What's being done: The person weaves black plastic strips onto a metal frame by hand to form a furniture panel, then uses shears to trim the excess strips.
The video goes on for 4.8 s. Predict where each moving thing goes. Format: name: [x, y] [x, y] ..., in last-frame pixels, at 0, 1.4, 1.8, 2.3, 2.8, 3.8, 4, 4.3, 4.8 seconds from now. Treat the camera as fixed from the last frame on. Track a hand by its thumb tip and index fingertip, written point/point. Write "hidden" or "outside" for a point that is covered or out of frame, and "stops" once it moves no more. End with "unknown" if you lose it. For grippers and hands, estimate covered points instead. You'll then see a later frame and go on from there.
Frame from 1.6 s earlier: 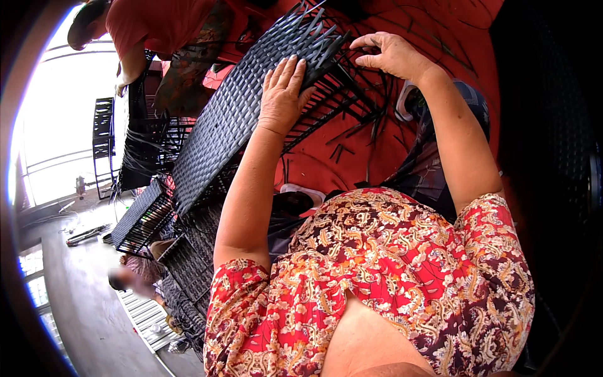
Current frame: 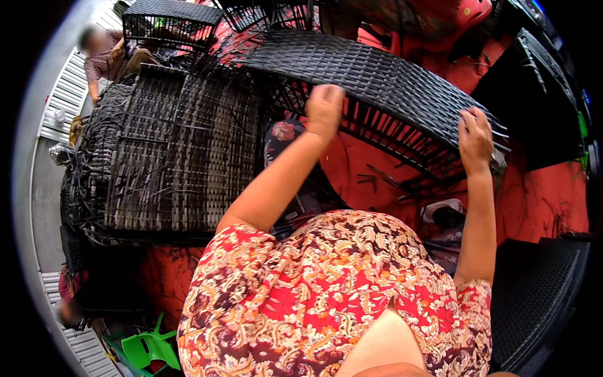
black woven panel on metal frame: [372, 85] [390, 70] [370, 81] [365, 84] [368, 82] [392, 96] [397, 94] [377, 88] [375, 96]
metal shears: [497, 160] [516, 151] [496, 172] [493, 160] [487, 162] [483, 159] [484, 157] [505, 212] [450, 212]
left hand: [339, 91]/[339, 91] [306, 46]/[302, 48] [284, 71]/[280, 80] [391, 75]/[376, 52] [331, 65]/[322, 49] [413, 84]/[407, 62] [441, 111]/[441, 90] [359, 78]/[355, 59] [422, 189]/[435, 160]
right hand: [463, 122]/[465, 115] [480, 107]/[480, 102] [461, 127]/[464, 118] [455, 121]/[457, 112] [453, 122]/[454, 114] [448, 124]/[452, 117] [450, 125]/[453, 120] [531, 192]/[531, 175] [494, 193]/[486, 180]

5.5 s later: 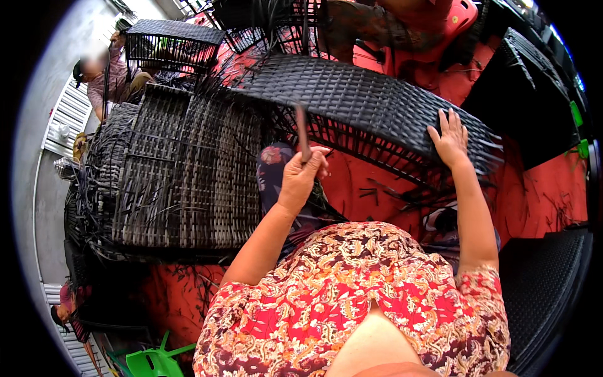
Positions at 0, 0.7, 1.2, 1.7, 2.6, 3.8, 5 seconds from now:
black woven panel on metal frame: [363, 102] [340, 161] [381, 183] [394, 194] [345, 198] [360, 107] [357, 99]
metal shears: [304, 141] [354, 166] [327, 165] [316, 162] [290, 157] [332, 65] [338, 56]
long black plastic strip: hidden hidden hidden [472, 187] [496, 203] [465, 187] [464, 159]
left hand: [320, 152]/[328, 151] [344, 164]/[348, 147] [325, 155]/[332, 144] [320, 155]/[322, 141] [296, 151]/[298, 136] [331, 72]/[330, 64] [336, 63]/[335, 56]
right hand: [432, 130]/[444, 111] [410, 221]/[423, 195] [493, 181]/[481, 180] [497, 191]/[479, 193] [539, 173]/[536, 175] [514, 165]/[511, 162] [465, 162]/[467, 155]

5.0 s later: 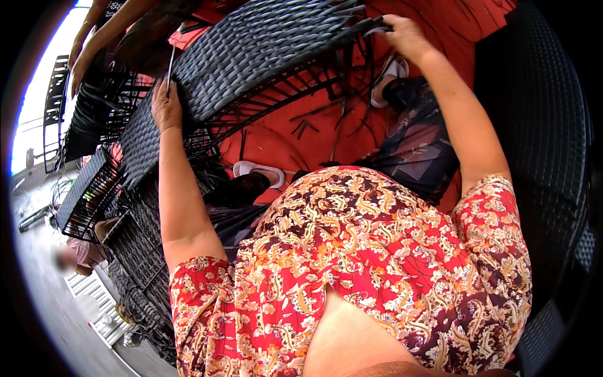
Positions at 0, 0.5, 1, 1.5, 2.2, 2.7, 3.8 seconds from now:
black woven panel on metal frame: [231, 71] [230, 70] [227, 68] [231, 58] [227, 64] [223, 63] [201, 72]
metal shears: [170, 75] [178, 67] [188, 80] [181, 94] [166, 108] [157, 115] [146, 126]
long black plastic strip: [377, 28] [413, 24] hidden hidden hidden hidden hidden
bunch of black plastic strips: hidden hidden hidden hidden [384, 44] [400, 36] [359, 34]
left hand: [173, 83]/[168, 77] [180, 78]/[175, 74] [188, 94]/[183, 87] [180, 105]/[176, 96] [169, 112]/[164, 104] [160, 117]/[156, 109] [149, 132]/[145, 123]
right hand: [381, 31]/[377, 21] [478, 20]/outside [350, 15]/outside [280, 58]/[270, 39] [379, 52]/[372, 31] [458, 31]/[455, 29] [389, 25]/[379, 26]

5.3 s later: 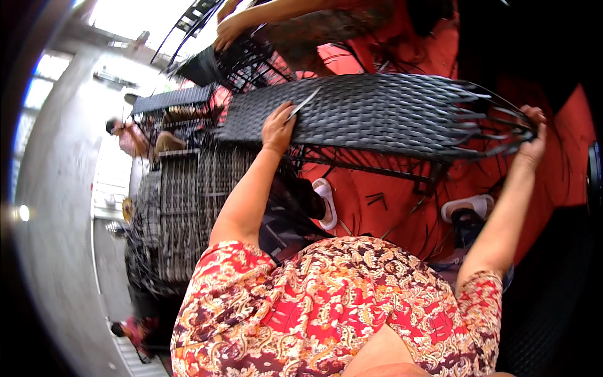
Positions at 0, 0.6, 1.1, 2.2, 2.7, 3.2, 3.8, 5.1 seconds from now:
black woven panel on metal frame: [353, 115] [334, 115] [344, 99] [336, 101] [338, 102] [340, 102] [337, 104] hidden
metal shears: [300, 107] [329, 100] [342, 95] [407, 144] [314, 126] [316, 125] [315, 133] [317, 131]
left hand: [293, 118]/[292, 108] [319, 112]/[317, 102] [330, 105]/[328, 96] [403, 161]/[403, 164] [316, 128]/[331, 132] [316, 128]/[332, 128] [311, 129]/[322, 136] [313, 128]/[322, 130]
right hand: [543, 126]/[542, 119] [569, 156]/[564, 162] [406, 100]/[407, 78] [412, 91]/[413, 72] unknown

